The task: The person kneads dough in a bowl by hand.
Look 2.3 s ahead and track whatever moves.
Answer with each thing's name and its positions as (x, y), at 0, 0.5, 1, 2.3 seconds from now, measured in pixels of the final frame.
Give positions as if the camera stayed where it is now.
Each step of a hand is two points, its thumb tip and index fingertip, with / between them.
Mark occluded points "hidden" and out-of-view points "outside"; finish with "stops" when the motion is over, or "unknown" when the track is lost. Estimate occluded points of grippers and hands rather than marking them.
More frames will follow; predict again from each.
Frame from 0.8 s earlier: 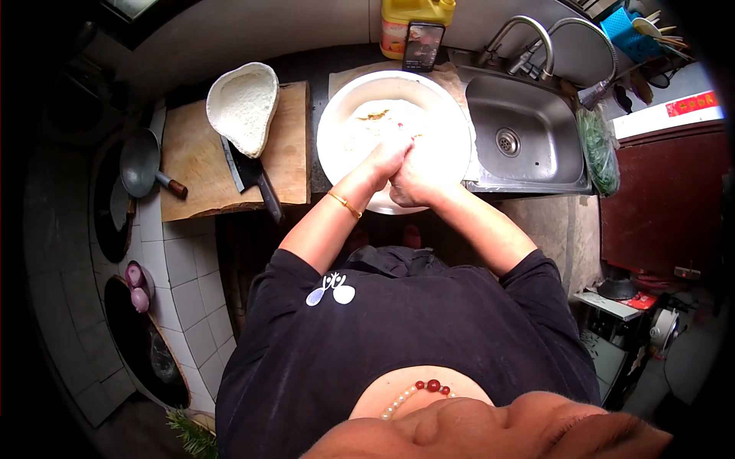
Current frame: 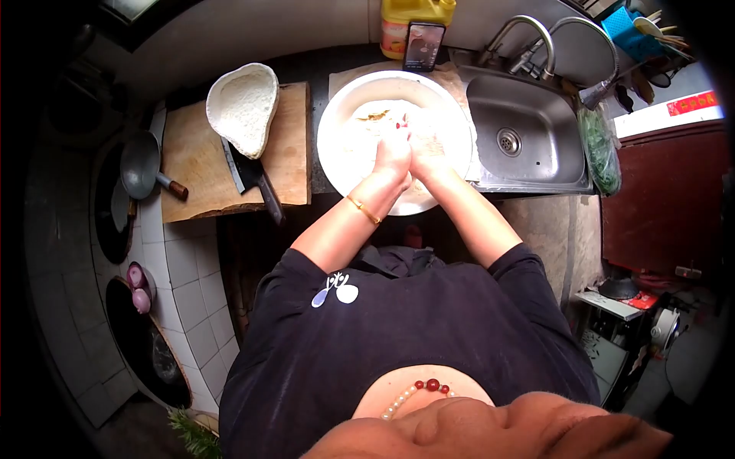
left hand: (404, 125)/(413, 121) (377, 103)/(401, 98) (365, 108)/(397, 99) (366, 146)/(370, 142)
right hand: (398, 132)/(399, 128) (391, 130)/(392, 121) (396, 116)/(389, 113) (401, 106)/(408, 111)

